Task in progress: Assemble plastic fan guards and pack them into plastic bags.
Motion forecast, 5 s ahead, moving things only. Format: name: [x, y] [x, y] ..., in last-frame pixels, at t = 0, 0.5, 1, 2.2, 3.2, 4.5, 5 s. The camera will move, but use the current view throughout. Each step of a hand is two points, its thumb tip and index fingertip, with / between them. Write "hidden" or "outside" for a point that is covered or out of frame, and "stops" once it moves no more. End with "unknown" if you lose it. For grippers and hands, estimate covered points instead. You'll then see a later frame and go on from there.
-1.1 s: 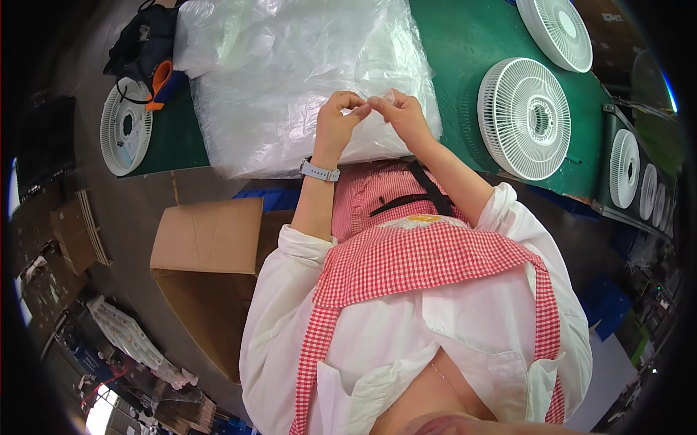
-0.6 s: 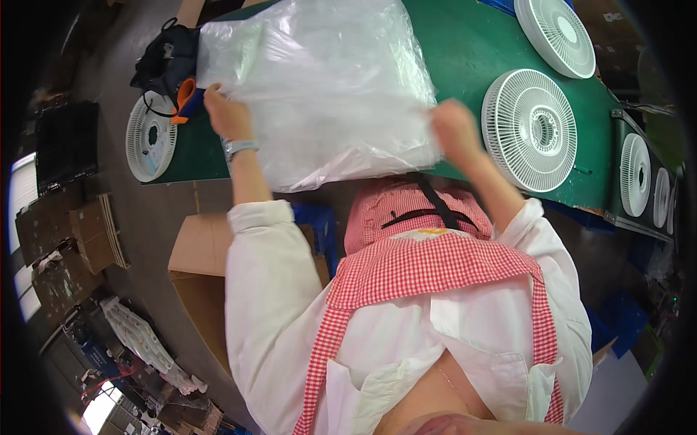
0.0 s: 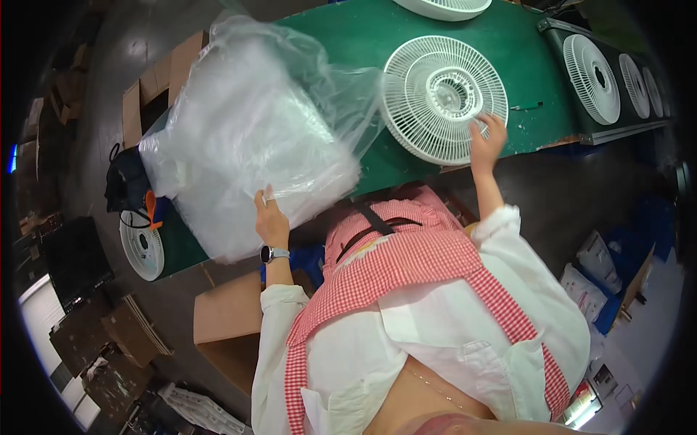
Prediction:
clear plastic bag: [285, 100] [297, 100] [268, 106] [378, 83] [397, 114] [400, 104] [279, 243]
white round plastic fan guard: [444, 100] [462, 97] [361, 165] [374, 74] [403, 112] [405, 103] [272, 263]
left hand: [273, 212]/[267, 188] [284, 181]/[281, 158] [266, 191]/[241, 169] [391, 145]/[385, 146] [420, 149]/[426, 137] [398, 169]/[385, 157] [309, 302]/[265, 302]
right hand: [464, 124]/[469, 118] [504, 138]/[496, 134] [426, 109]/[411, 115] [404, 158]/[399, 150] [435, 190]/[432, 156] [379, 115]/[399, 117] [303, 260]/[308, 249]

